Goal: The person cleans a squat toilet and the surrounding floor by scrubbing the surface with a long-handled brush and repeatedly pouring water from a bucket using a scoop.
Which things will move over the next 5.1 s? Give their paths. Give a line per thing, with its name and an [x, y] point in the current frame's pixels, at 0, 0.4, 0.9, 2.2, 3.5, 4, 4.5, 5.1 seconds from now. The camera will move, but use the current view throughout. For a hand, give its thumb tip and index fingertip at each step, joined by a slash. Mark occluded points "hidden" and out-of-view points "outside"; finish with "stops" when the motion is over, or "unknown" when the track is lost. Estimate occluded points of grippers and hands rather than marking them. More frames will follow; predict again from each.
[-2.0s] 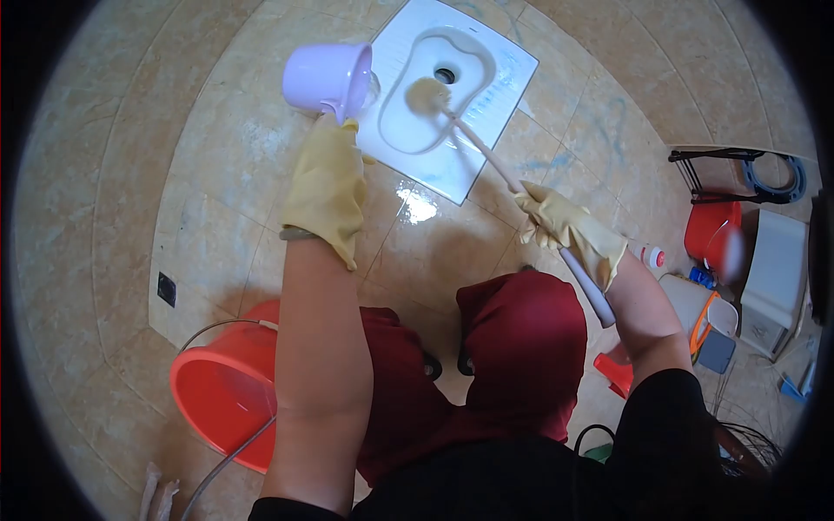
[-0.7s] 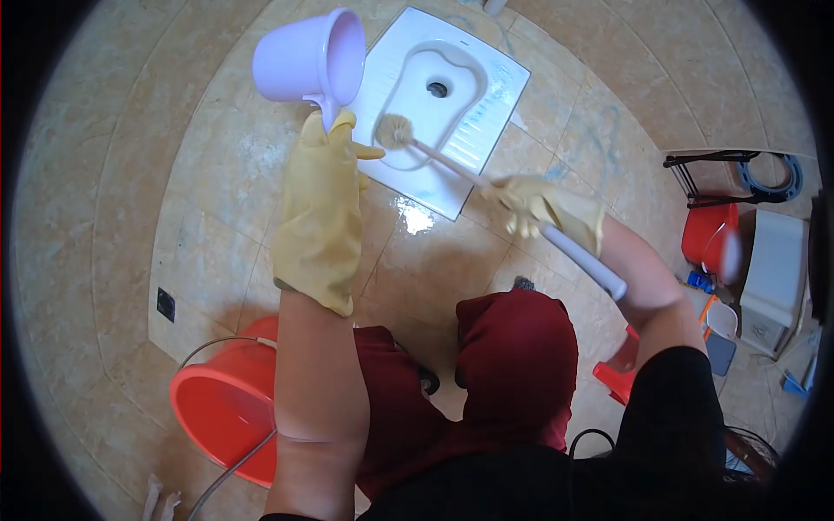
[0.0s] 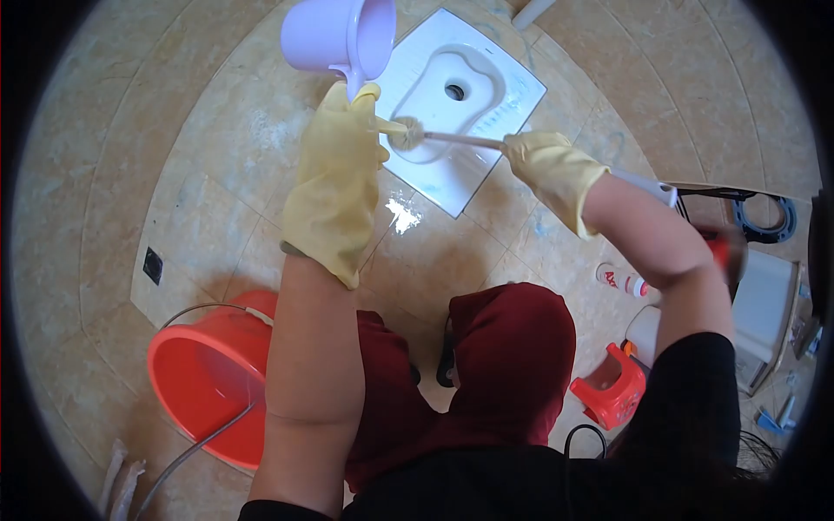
purple plastic water scoop: [339, 36] [295, 51] [293, 52] [322, 45] [302, 68] [315, 53] [304, 37] [326, 30]
long-handled toilet brush: [528, 148] [548, 114] [557, 126] [567, 153] [534, 137] [483, 128] [445, 146] [448, 161]
left hand: [378, 90]/[379, 102] [341, 95]/[347, 109] [335, 89]/[343, 101] [361, 86]/[365, 101] [346, 100]/[353, 111] [352, 77]/[362, 82] [341, 78]/[357, 81] [357, 70]/[366, 73]
right hand: [526, 163]/[519, 157] [549, 121]/[544, 113] [558, 134]/[550, 127] [558, 156]/[556, 154] [527, 137]/[527, 138] [476, 139]/[475, 133] [444, 124]/[439, 129] [437, 146]/[435, 149]

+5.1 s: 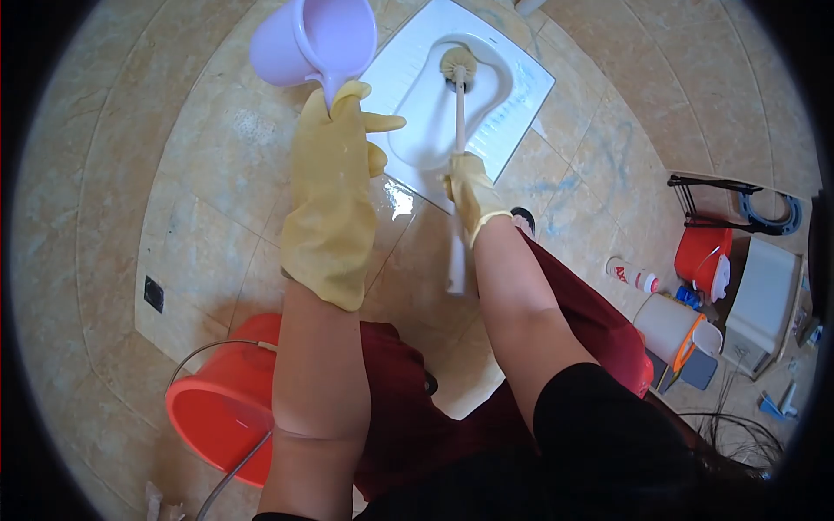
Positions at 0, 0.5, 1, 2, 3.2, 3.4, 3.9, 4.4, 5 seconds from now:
purple plastic water scoop: [315, 42] [336, 36] [347, 33] [334, 47] [355, 33] [371, 36] [405, 30] [475, 49] [438, 66]
long-handled toilet brush: [459, 169] [466, 170] [456, 173] [571, 170] [551, 270] [596, 208] [584, 203] [587, 231] [569, 180]
left hand: [362, 94]/[371, 94] [383, 90]/[389, 91] [392, 83]/[399, 87] [383, 80]/[393, 91] [396, 74]/[399, 82] [408, 76]/[408, 85] [433, 73]/[435, 81] [482, 103]/[469, 98] [438, 104]/[425, 111]
right hand: [447, 153]/[443, 155] [460, 162]/[453, 161] [451, 170]/[447, 172] [570, 180]/[575, 181] [581, 288]/[587, 291] [595, 219]/[598, 233] [583, 208]/[587, 218] [581, 243]/[582, 235] [605, 186]/[593, 193]

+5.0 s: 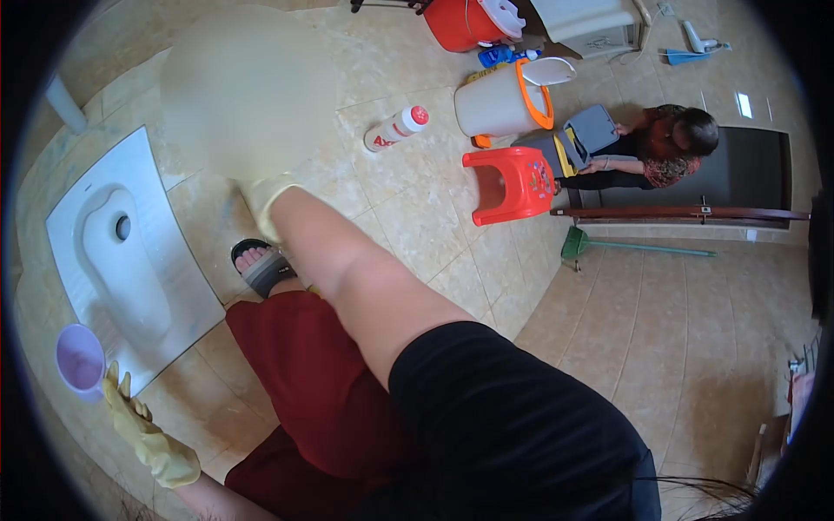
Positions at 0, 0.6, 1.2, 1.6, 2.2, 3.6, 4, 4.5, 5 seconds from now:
purple plastic water scoop: [81, 361] [73, 371] [65, 391] [65, 392] [76, 434] [181, 519] [172, 515] [166, 514] [161, 513]
long-handled toilet brush: [215, 197] [174, 191] [213, 154] [191, 150] [108, 181] [75, 230] [81, 235] [97, 242] [100, 236]
left hand: [104, 379]/[111, 367] [95, 385]/[103, 374] [90, 402]/[96, 384] [89, 404]/[94, 388] [98, 438]/[102, 425] [199, 517]/[198, 500] [190, 515]/[190, 498] [185, 515]/[184, 497] [181, 514]/[178, 496]
right hand: [233, 161]/[244, 169] [165, 193]/[182, 190] [202, 163]/[227, 161] [182, 160]/[205, 158] [103, 188]/[120, 189] [70, 229]/[89, 232] [78, 241]/[97, 246] [102, 251]/[119, 238] [99, 238]/[119, 220]

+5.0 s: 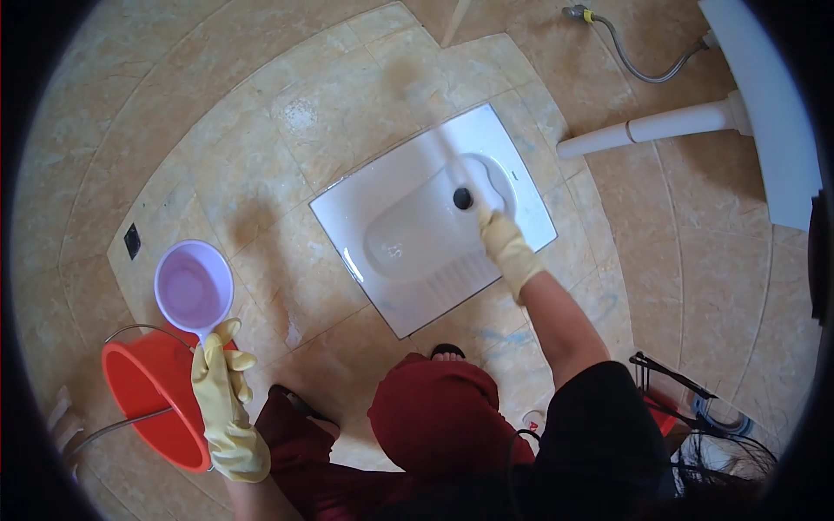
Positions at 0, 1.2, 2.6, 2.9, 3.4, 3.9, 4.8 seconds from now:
purple plastic water scoop: [194, 287] [132, 320] [100, 399] [117, 421] [126, 420] [135, 409] [144, 416]
long-handled toilet brush: [478, 202] [399, 178] [437, 199] [376, 280] [430, 251] [450, 272] [436, 344]
left hand: [211, 338]/[231, 330] [158, 369]/[179, 351] [124, 428]/[127, 402] [144, 446]/[147, 421] [150, 426]/[153, 412] [164, 424]/[162, 409] [177, 433]/[173, 415]
right hand: [480, 208]/[489, 226] [401, 198]/[414, 190] [434, 207]/[432, 232] [403, 292]/[418, 287] [437, 271]/[448, 279] [448, 292]/[461, 300] [441, 360]/[458, 358]

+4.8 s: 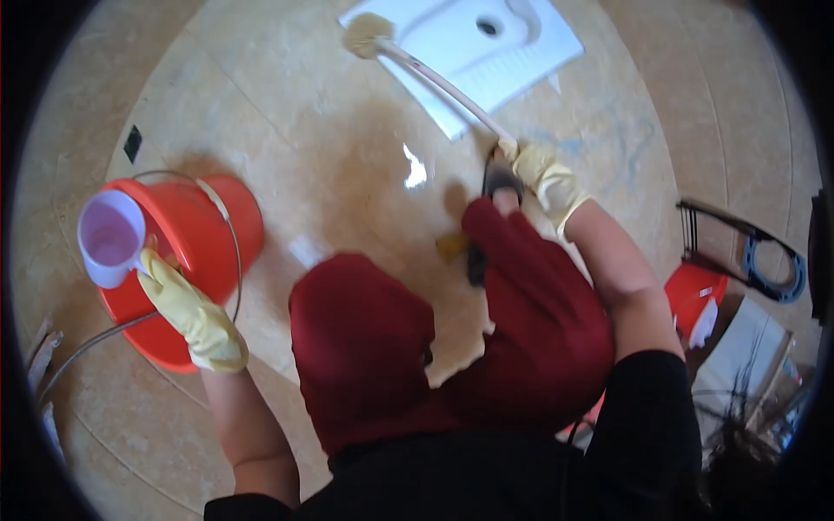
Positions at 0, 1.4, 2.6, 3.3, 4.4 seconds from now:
purple plastic water scoop: [112, 236] [111, 235] [135, 237] [422, 87] [455, 18]
long-handled toilet brush: [495, 129] [617, 172] [586, 208] [546, 214] [547, 109]
left hand: [155, 255]/[156, 241] [156, 255]/[150, 246] [144, 297]/[139, 274] [385, 90]/[387, 114] [434, 60]/[442, 63]
right hand: [506, 142]/[521, 148] [607, 183]/[606, 195] [587, 220]/[578, 238] [559, 246]/[560, 250] [545, 84]/[529, 92]

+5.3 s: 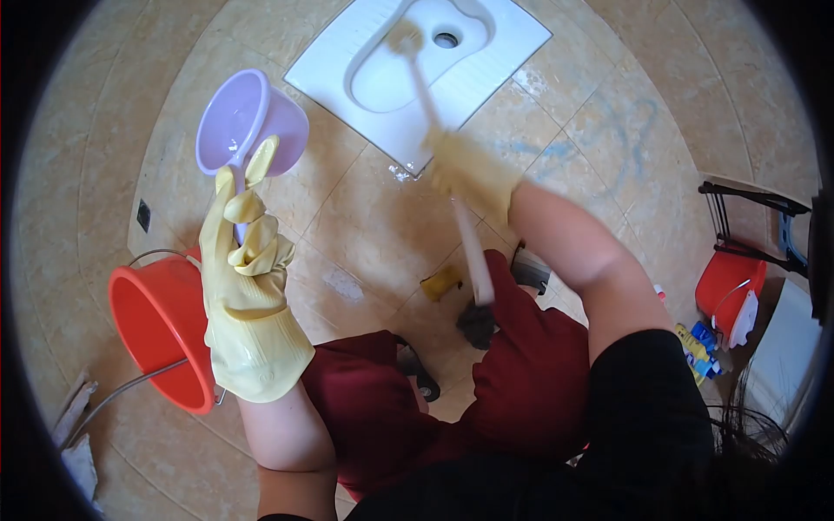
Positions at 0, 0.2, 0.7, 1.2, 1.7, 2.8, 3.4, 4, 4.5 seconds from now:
purple plastic water scoop: [250, 125] [248, 126] [242, 137] [244, 139] [265, 127] [162, 80] [126, 130] [150, 108] [165, 105]
long-handled toilet brush: [446, 156] [445, 135] [430, 164] [426, 197] [408, 217] [424, 221] [437, 131] [423, 161] [539, 221]
left hand: [219, 190]/[240, 174] [225, 185]/[233, 179] [217, 196]/[245, 176] [223, 191]/[255, 169] [255, 170]/[287, 160] [245, 144]/[226, 115] [202, 188]/[190, 163] [226, 166]/[211, 143] [234, 165]/[219, 142]
right hand: [434, 133]/[429, 148] [440, 118]/[435, 134] [411, 153]/[413, 164] [411, 191]/[413, 205] [390, 211]/[391, 216] [424, 236]/[416, 248] [443, 145]/[451, 140] [431, 167]/[440, 163] [551, 245]/[560, 240]

